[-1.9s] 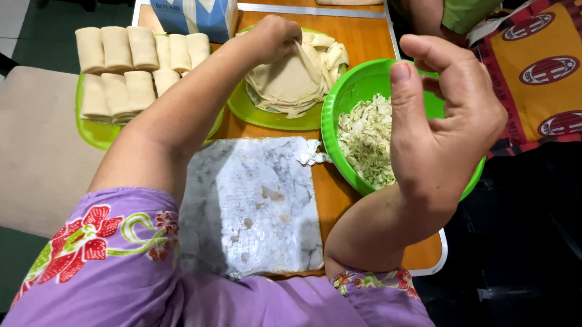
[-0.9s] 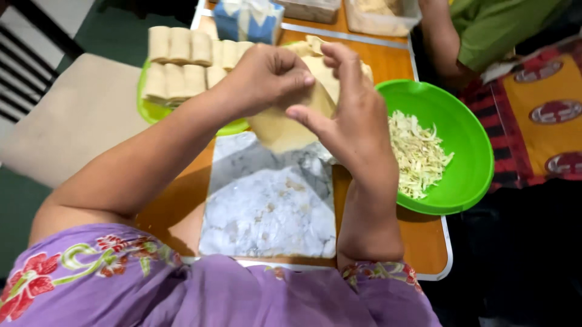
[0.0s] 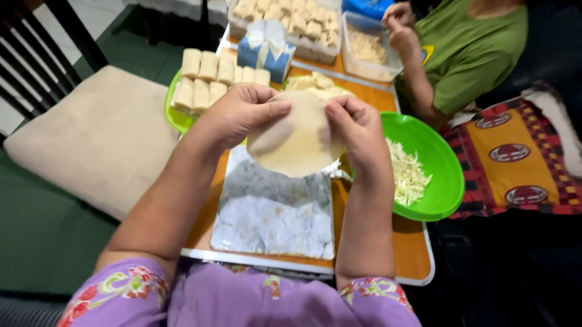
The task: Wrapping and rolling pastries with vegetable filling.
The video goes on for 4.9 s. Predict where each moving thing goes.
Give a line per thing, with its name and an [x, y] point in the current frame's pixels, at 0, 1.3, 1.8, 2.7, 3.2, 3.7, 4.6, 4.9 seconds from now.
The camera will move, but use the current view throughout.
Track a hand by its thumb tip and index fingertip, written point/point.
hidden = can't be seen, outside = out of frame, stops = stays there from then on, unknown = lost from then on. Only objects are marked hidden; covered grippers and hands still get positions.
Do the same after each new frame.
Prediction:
round pastry wrapper: [295, 136] [311, 155] [283, 171] [282, 191] [279, 193] [275, 197] [283, 189] [283, 189]
left hand: [285, 106]/[291, 111] [303, 126]/[308, 117] [285, 140]/[290, 141] [268, 175]/[260, 168] [265, 168]/[263, 158] [264, 166]/[266, 153] [376, 178]/[377, 170] [284, 117]/[280, 127]
right hand: [329, 107]/[323, 109] [345, 138]/[348, 126] [315, 160]/[311, 138] [293, 168]/[298, 164] [290, 171]/[296, 160] [281, 190]/[282, 184] [389, 151]/[378, 153] [434, 140]/[421, 142]

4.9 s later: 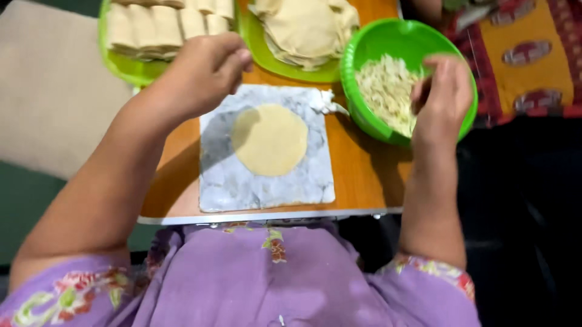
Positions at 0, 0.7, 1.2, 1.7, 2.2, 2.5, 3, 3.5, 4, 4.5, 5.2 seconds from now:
left hand: [248, 57]/[246, 70] [232, 83]/[228, 48] [228, 81]/[226, 44] [227, 82]/[225, 47] [227, 80]/[226, 46] [226, 80]/[224, 45] [226, 80]/[224, 46] [225, 80]/[223, 45] [225, 78]/[223, 42] [222, 81]/[219, 47] [228, 83]/[221, 45]
right hand: [443, 63]/[425, 67] [386, 128]/[404, 79] [396, 95]/[399, 82] [373, 109]/[380, 77] [421, 87]/[413, 72] [361, 103]/[361, 67] [380, 95]/[373, 80] [410, 73]/[404, 66] [393, 90]/[383, 83] [399, 102]/[391, 92] [395, 95]/[390, 83]

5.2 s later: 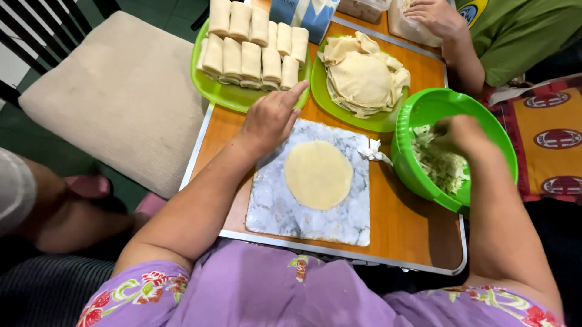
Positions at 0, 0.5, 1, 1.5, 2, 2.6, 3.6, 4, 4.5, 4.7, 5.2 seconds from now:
pinch of shredded cabbage filling: [436, 136] [462, 117] [484, 133] [495, 136] [499, 137] [499, 140] [493, 139] [496, 140] stops
right hand: [437, 147]/[433, 135] [463, 118]/[463, 113] [491, 139]/[491, 131] [502, 141]/[503, 133] [505, 142]/[505, 133] [504, 145]/[505, 133] [498, 145]/[499, 137] [502, 146]/[501, 137] stops

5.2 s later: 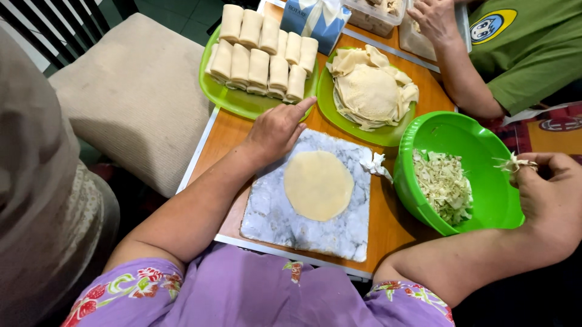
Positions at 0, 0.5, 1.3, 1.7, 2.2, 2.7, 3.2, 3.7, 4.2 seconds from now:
pinch of shredded cabbage filling: [515, 163] [380, 138] [314, 173] [311, 177] [310, 176] [314, 182] [317, 184] [312, 184] [301, 181]
left hand: [302, 127]/[313, 96] [312, 150]/[321, 131] [306, 192]/[323, 157] [304, 189]/[317, 164] [304, 187]/[315, 168] [309, 183]/[317, 167] [309, 197]/[321, 175] [304, 175]/[307, 162] [269, 183]/[272, 175]
right hand: [517, 165]/[519, 162] [392, 143]/[384, 135] [322, 177]/[323, 164] [325, 178]/[321, 165] [321, 175]/[321, 166] [325, 172]/[326, 166] [329, 174]/[331, 167] [324, 175]/[324, 168] [305, 190]/[307, 181]

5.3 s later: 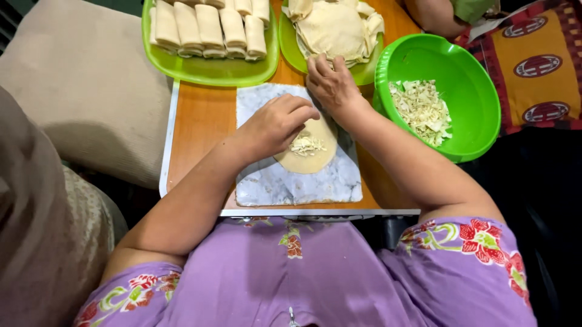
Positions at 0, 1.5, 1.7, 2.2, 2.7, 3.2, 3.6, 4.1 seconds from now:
round pastry wrapper: [307, 142] [307, 142] [307, 142] [307, 142] [307, 142] [316, 127] stops
left hand: [302, 128]/[315, 119] [297, 117]/[299, 111] [301, 119]/[304, 114] [298, 132]/[303, 129] [301, 139]/[307, 130] [300, 156]/[306, 141] [305, 154]/[310, 146] [307, 156]/[304, 143]
right hand: [320, 89]/[314, 71] [441, 69]/[442, 66] [442, 76]/[424, 71] [324, 140]/[324, 137] [321, 131]/[315, 124] [317, 180]/[313, 165] [314, 165]/[316, 163] [317, 138]/[320, 135]

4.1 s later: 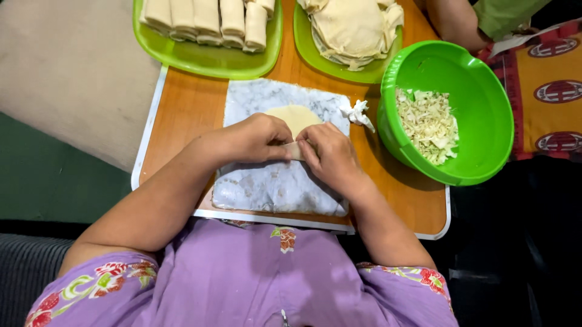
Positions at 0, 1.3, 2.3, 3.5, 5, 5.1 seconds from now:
round pastry wrapper: [296, 129] [299, 133] [294, 132] [301, 128] [285, 131] [284, 130]
left hand: [289, 160]/[288, 146] [289, 143]/[295, 137] [306, 181]/[309, 164] [305, 125]/[316, 105] [298, 172]/[306, 163] [297, 172]/[306, 161]
right hand: [300, 143]/[303, 141] [301, 142]/[306, 139] [323, 167]/[325, 159] [306, 160]/[305, 152] [307, 156]/[298, 119] [309, 156]/[297, 116]

